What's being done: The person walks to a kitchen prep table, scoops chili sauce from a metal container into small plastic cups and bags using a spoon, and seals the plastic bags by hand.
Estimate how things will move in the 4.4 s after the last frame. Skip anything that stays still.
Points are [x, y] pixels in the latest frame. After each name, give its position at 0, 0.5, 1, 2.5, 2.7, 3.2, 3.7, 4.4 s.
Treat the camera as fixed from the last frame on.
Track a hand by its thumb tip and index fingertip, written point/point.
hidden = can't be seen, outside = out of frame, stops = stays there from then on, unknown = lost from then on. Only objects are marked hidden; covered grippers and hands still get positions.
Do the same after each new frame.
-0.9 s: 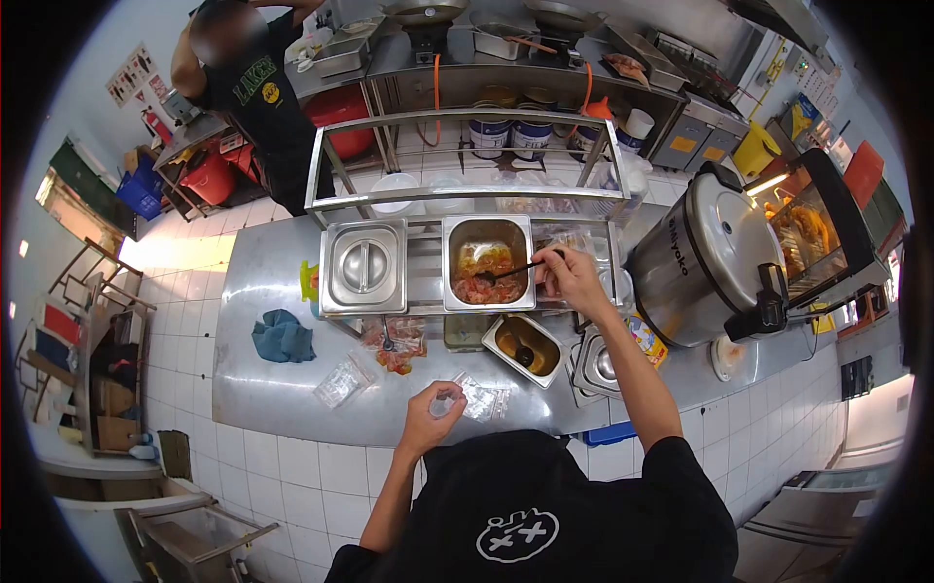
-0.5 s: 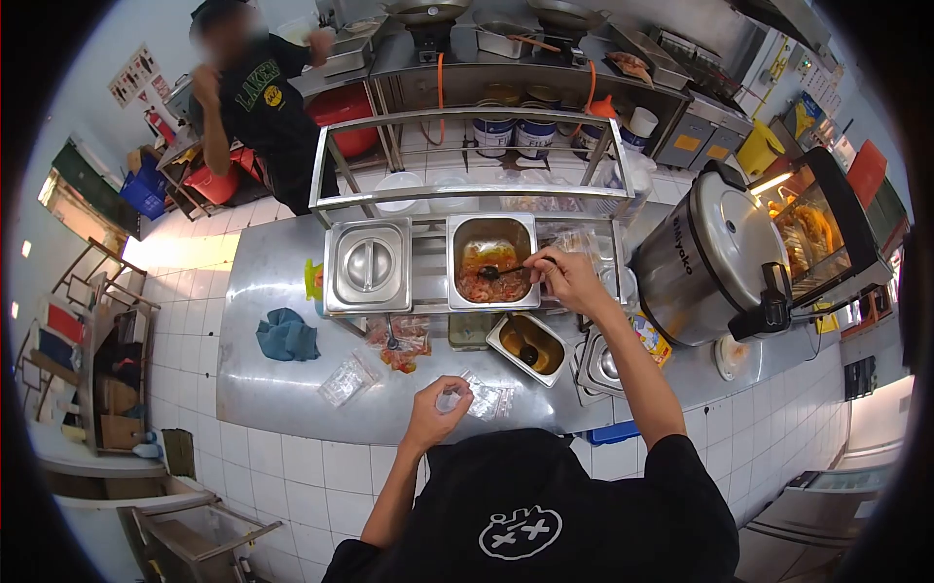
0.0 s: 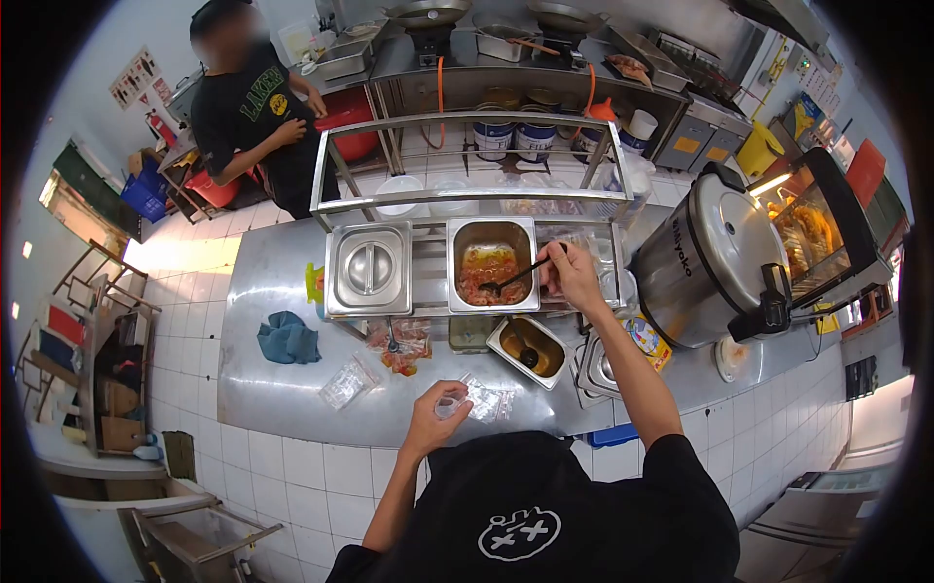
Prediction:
small clear plastic cup: [447, 407] [439, 398] [447, 400] [448, 403] [447, 402] [439, 396] [436, 396] [439, 370]
left hand: [470, 404]/[465, 391] [466, 401]/[458, 382] [473, 401]/[465, 384] [474, 406]/[466, 389] [473, 405]/[465, 388] [465, 398]/[457, 381] [462, 399]/[453, 383] [466, 369]/[457, 352]
right hand: [547, 248]/[535, 263] [538, 258]/[530, 269] [533, 257]/[529, 262] [546, 253]/[533, 269] [554, 252]/[540, 269] [554, 263]/[542, 286] [566, 232]/[553, 253] [565, 260]/[544, 268]

